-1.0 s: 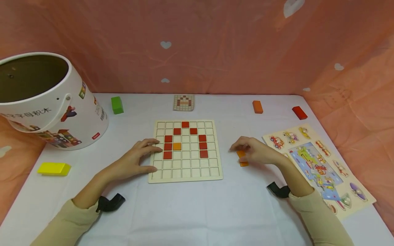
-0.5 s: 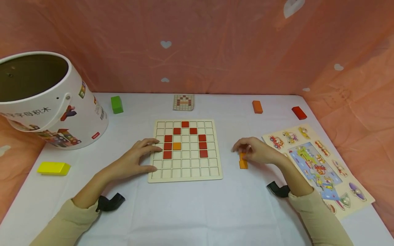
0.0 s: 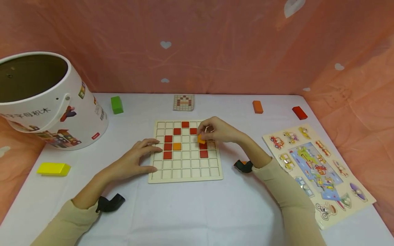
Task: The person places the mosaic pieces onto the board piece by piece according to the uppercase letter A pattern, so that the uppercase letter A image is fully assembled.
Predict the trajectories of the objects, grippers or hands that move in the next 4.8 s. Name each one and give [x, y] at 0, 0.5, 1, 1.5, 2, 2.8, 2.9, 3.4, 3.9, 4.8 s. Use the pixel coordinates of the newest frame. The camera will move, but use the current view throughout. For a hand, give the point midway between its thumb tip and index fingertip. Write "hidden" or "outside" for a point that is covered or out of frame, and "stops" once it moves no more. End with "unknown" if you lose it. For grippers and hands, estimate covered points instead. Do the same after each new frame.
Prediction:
orange square mosaic tile: [201, 139] [186, 144] stops
orange square mosaic tile: [244, 163] [244, 163] [244, 163] [244, 163] [243, 165] [230, 161] [222, 155] [196, 140] [194, 145] [194, 146]
right hand: [198, 138] [182, 142] [181, 144] [213, 146] [237, 163] [221, 156] [215, 150] [192, 140] [189, 144] [196, 138]

